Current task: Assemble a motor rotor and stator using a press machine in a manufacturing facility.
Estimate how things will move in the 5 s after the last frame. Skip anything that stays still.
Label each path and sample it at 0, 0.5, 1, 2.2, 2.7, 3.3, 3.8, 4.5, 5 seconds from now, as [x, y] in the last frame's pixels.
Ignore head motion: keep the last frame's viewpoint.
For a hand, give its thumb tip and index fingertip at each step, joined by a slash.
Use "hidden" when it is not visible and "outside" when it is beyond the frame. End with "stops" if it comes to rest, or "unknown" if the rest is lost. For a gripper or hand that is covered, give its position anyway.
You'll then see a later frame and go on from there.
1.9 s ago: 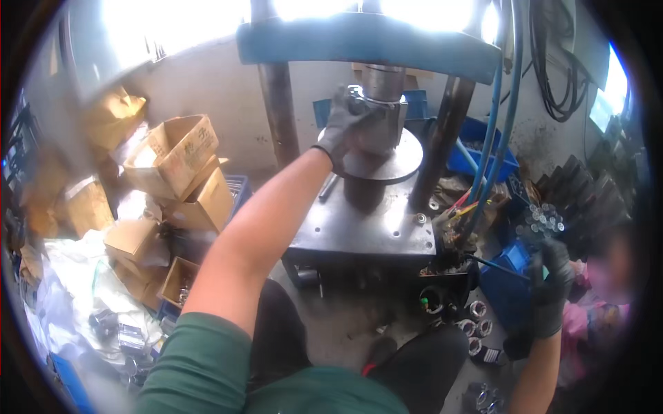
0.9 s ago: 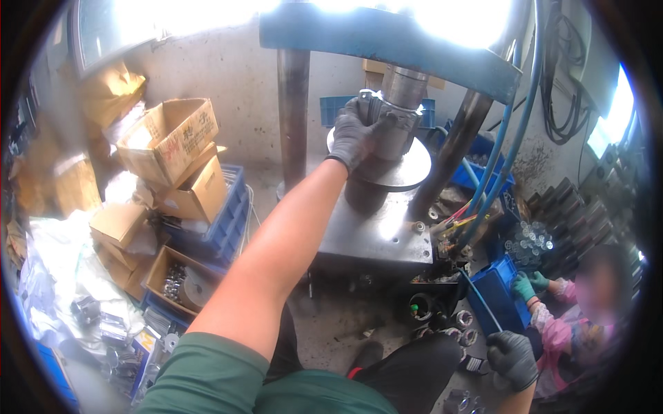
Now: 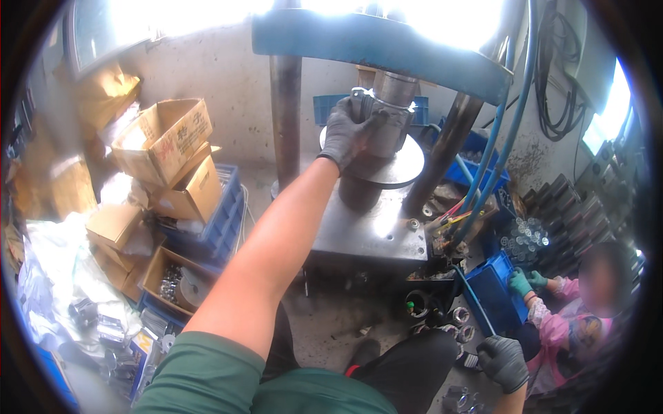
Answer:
press lever with ball knob: [477, 302] [476, 299] [499, 257] [474, 302] stops
right hand: [481, 355]/[480, 353] [488, 346]/[486, 337] [541, 214]/[551, 189] [473, 355]/[478, 354] [484, 346]/[482, 340] stops

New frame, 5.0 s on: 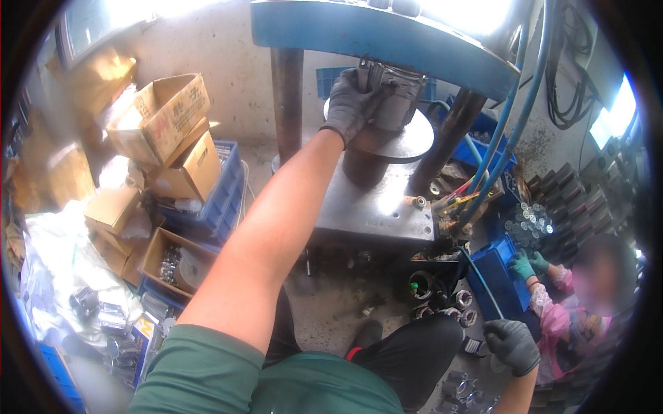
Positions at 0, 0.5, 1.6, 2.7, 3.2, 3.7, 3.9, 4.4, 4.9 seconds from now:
aluminium motor housing with stator: [393, 98] [390, 98] [389, 99] hidden hidden hidden hidden hidden [407, 111]
right hand: [489, 335]/[486, 329] [488, 337]/[486, 330] [489, 333]/[486, 326] [541, 173]/[542, 180] [544, 237]/[543, 244] [542, 274]/[540, 279] [541, 289]/[539, 294] [539, 335]/[537, 337] [544, 171]/[549, 169]

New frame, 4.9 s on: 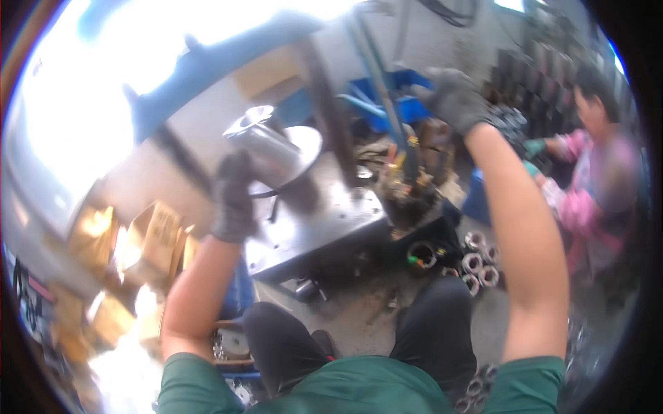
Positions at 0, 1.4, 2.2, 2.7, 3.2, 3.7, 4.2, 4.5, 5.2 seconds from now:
aluminium motor housing with stator: [265, 147] [289, 177] [550, 351] [550, 353] [550, 353] [550, 353] hidden hidden hidden
steel pressing sleeve: [236, 172] [256, 227] [257, 238] stops
motor rotor with shaft: hidden hidden hidden hidden hidden [563, 403] [308, 291] [282, 273] [277, 254]
left hand: [235, 159]/[247, 154] [269, 224]/[260, 215] [305, 258]/[306, 249] [346, 252]/[348, 244] [363, 263]/[364, 255] [353, 260]/[356, 252] [308, 233]/[325, 225] [291, 237]/[309, 226] [289, 232]/[305, 231]
right hand: [414, 85]/[424, 76] [320, 173]/[314, 150] [545, 354]/[557, 341] [540, 380]/[554, 370] unknown

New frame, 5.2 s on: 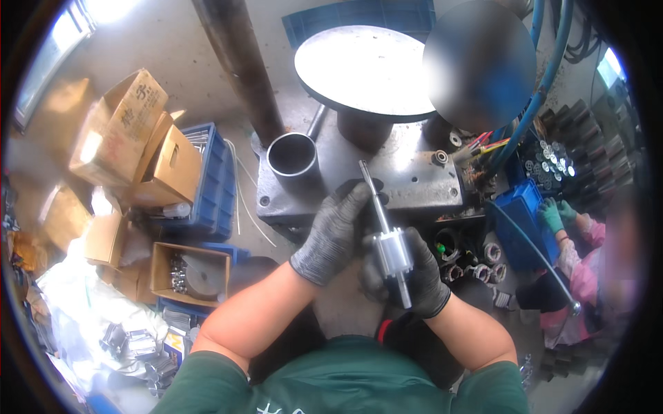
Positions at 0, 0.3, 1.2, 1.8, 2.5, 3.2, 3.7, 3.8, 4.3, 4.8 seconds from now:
motor rotor with shaft: [393, 252] [422, 225] [446, 246] [446, 256] [449, 251] [442, 249] [419, 263] [414, 265] stops
left hand: [365, 183]/[378, 185] [375, 197]/[387, 194] [425, 263]/[416, 233] [422, 271]/[421, 244] [414, 264]/[409, 239] [413, 251]/[409, 233] [420, 280]/[435, 239] [420, 281]/[435, 243] [417, 277]/[428, 255] [422, 259]/[418, 230]
right hand: [421, 225]/[366, 241] [448, 208]/[396, 212] [464, 265]/[455, 211] [453, 291]/[467, 209] [438, 282]/[440, 226] [424, 269]/[437, 230] [383, 279]/[390, 259] [379, 279]/[385, 262] [373, 281]/[378, 253] [381, 276]/[393, 245]

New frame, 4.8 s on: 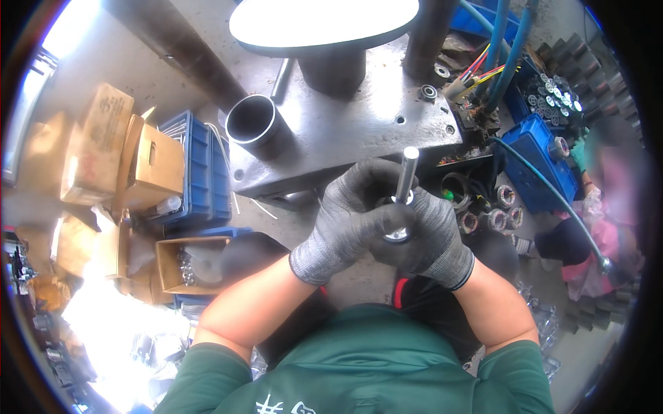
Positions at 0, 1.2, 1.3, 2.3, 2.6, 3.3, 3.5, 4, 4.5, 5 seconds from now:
motor rotor with shaft: [398, 219] [400, 257] [399, 258] [376, 239] [405, 205] [436, 177] [427, 180] [409, 172] [558, 322] outside
left hand: [412, 215]/[405, 179] [378, 171]/[418, 184] [380, 173]/[419, 186] [374, 202]/[394, 183] [332, 147]/[371, 143] [405, 215]/[409, 179] [410, 210]/[409, 180] [363, 162]/[375, 161] [364, 164]/[371, 170] [398, 204]/[398, 203]
right hand: [373, 238]/[380, 201] [391, 272]/[376, 247] [393, 271]/[376, 250] [366, 256]/[358, 226] [407, 205]/[392, 183] [463, 161]/[426, 146] [449, 160]/[415, 163] [483, 169]/[456, 142] [554, 332]/[557, 318] [525, 406]/[519, 410]

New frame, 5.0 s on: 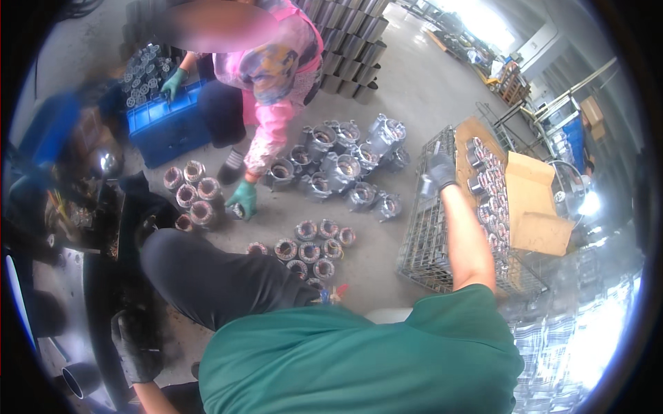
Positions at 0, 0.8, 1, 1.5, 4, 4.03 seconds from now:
motor rotor with shaft: [429, 185] [475, 235] hidden hidden hidden hidden
left hand: [120, 315]/[125, 309] [134, 306]/[138, 301] [130, 315]/[133, 309] [94, 383]/[90, 377] [76, 365]/[70, 352] [77, 360]/[69, 351]
right hand: [425, 156]/[429, 162] [478, 208]/[481, 205] [423, 177]/[422, 173] [157, 269]/[143, 275] [71, 305]/[67, 295] [75, 306]/[70, 297]

